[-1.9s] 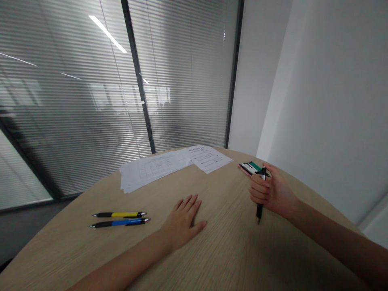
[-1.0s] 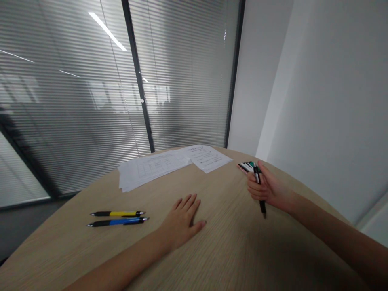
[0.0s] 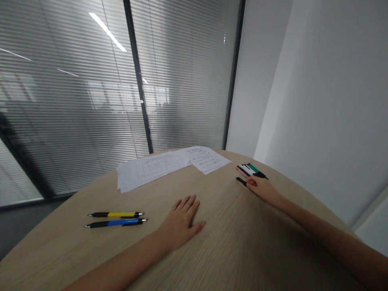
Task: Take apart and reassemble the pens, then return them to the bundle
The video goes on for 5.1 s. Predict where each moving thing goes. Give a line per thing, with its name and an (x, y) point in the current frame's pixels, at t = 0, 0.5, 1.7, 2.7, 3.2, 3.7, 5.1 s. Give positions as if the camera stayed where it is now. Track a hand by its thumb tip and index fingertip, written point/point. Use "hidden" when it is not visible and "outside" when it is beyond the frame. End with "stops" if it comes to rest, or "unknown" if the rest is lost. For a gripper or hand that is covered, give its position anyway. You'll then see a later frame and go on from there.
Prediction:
yellow pen (barrel): (116, 214) (116, 214) (116, 214) (116, 214) (116, 214) (116, 214) (150, 184)
right hand: (249, 184)/(246, 183) (249, 185)/(252, 189) (251, 184)/(256, 189) (240, 183)/(242, 185) (213, 217)/(208, 201) stops

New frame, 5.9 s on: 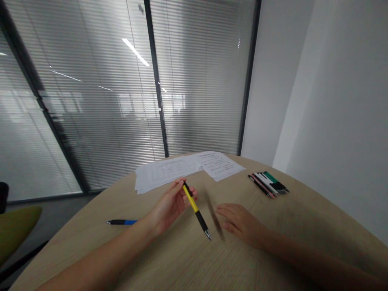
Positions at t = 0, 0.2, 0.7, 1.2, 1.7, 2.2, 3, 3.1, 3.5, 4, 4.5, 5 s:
yellow pen (barrel): (196, 209) (176, 208) (163, 208) (162, 201) (163, 201) (175, 205) (211, 200) (216, 202) (215, 206) stops
left hand: (184, 182)/(186, 183) (177, 178)/(180, 178) (170, 176)/(172, 177) (163, 169)/(162, 174) (163, 171)/(158, 174) (165, 170)/(167, 179) (200, 200)/(197, 197) (203, 209)/(199, 205) (199, 212)/(195, 213) (199, 208)/(195, 213) stops
right hand: (223, 226)/(216, 214) (224, 226)/(217, 214) (225, 226)/(219, 208) (225, 226)/(219, 209) (225, 226)/(220, 208) (225, 225)/(218, 211) (231, 199)/(233, 216) (235, 194)/(238, 210) (234, 200)/(239, 213) (234, 204)/(237, 213) (234, 201)/(238, 215) (233, 201)/(231, 202)

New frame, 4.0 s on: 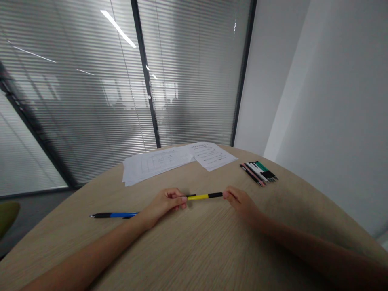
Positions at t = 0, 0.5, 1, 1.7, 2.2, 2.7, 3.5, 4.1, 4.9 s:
yellow pen (barrel): (201, 196) (202, 198) (201, 195) (201, 196) (201, 195) (201, 194) (195, 187) (194, 186) (200, 194)
small metal pen tip cone: hidden hidden hidden hidden hidden (224, 191) (231, 179) hidden hidden
left hand: (188, 199)/(184, 204) (189, 200)/(185, 203) (188, 198)/(184, 202) (188, 198)/(184, 201) (188, 198)/(184, 200) (189, 197)/(184, 200) (184, 189)/(180, 195) (183, 189)/(180, 193) (188, 195)/(183, 199)
right hand: (224, 194)/(227, 201) (224, 191)/(227, 204) (224, 191)/(221, 191) (225, 189)/(225, 201) (224, 190)/(221, 192) (225, 189)/(226, 196) (234, 180)/(232, 181) (233, 188)/(232, 191) (224, 194)/(222, 195)

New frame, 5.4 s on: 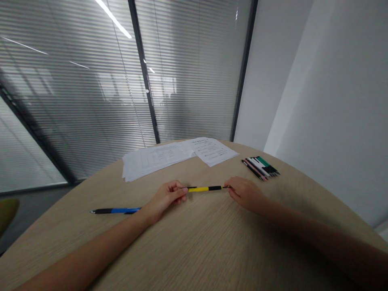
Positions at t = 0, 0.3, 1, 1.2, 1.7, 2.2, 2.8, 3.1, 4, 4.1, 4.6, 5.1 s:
yellow pen (barrel): (201, 189) (202, 191) (203, 192) (202, 192) (202, 191) (202, 190) (202, 190) (201, 187) (196, 179) stops
thin ink refill: hidden hidden hidden hidden hidden hidden (227, 186) (226, 185) (224, 173) (224, 172) (227, 169) (222, 171)
left hand: (189, 190)/(184, 194) (190, 191)/(186, 194) (190, 192)/(186, 195) (190, 192)/(186, 195) (189, 191)/(185, 194) (190, 191)/(186, 195) (190, 191)/(185, 193) (188, 189)/(184, 193) (182, 183)/(178, 187) (182, 182)/(178, 187) (180, 181)/(178, 186) (179, 180)/(178, 185)
right hand: (229, 189)/(225, 189) (228, 192)/(224, 192) (228, 193)/(225, 195) (227, 192)/(224, 195) (229, 192)/(226, 194) (229, 189)/(225, 191) (231, 189)/(223, 184) (230, 186)/(226, 187) (234, 170)/(229, 172) (235, 169)/(229, 170) (244, 162)/(237, 164) (235, 168)/(230, 169)

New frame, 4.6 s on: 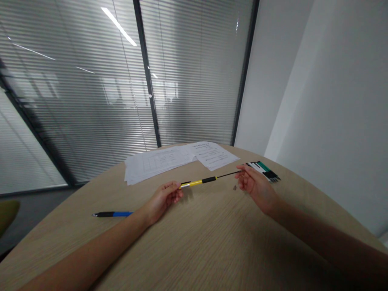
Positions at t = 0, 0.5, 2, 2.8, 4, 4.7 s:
yellow pen (barrel): (196, 183) (195, 182) (194, 182) (195, 184) (191, 180) (189, 177)
thin ink refill: (228, 174) (223, 176) (218, 178) (220, 182) (227, 175) (224, 191)
small pen spring: hidden hidden (229, 186) hidden (227, 195) (227, 195)
left hand: (182, 186)/(180, 191) (181, 184)/(180, 189) (180, 184)/(179, 188) (181, 185)/(179, 190) (176, 182)/(176, 187) (175, 180)/(175, 186)
right hand: (245, 167)/(238, 169) (237, 173)/(232, 174) (229, 188)/(227, 190) (226, 198)/(225, 200) (243, 175)/(242, 180) (231, 196)/(230, 202)

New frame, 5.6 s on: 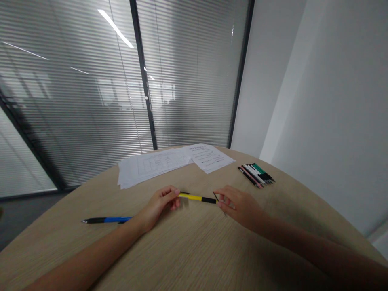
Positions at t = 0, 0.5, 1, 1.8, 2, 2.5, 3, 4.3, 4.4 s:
yellow pen (barrel): (195, 197) (196, 198) (192, 187) (195, 197) (197, 199) (204, 204) (195, 199) (184, 198) (183, 197)
black rubber pen grip: (209, 200) (214, 201) (229, 190) stops
left hand: (182, 193)/(179, 199) (182, 193)/(179, 198) (176, 187)/(172, 192) (180, 191)/(177, 197) (181, 192)/(178, 198) (189, 206)/(188, 208) (188, 209)/(193, 206) (177, 200)/(180, 200) (177, 200)/(179, 200)
right hand: (220, 202)/(215, 195) (220, 204)/(216, 203) (235, 190)/(229, 188) (236, 192)/(227, 188) (225, 193)/(224, 196) (221, 205)/(222, 207) (224, 209)/(227, 211) (231, 208)/(228, 210) (231, 208)/(229, 210)

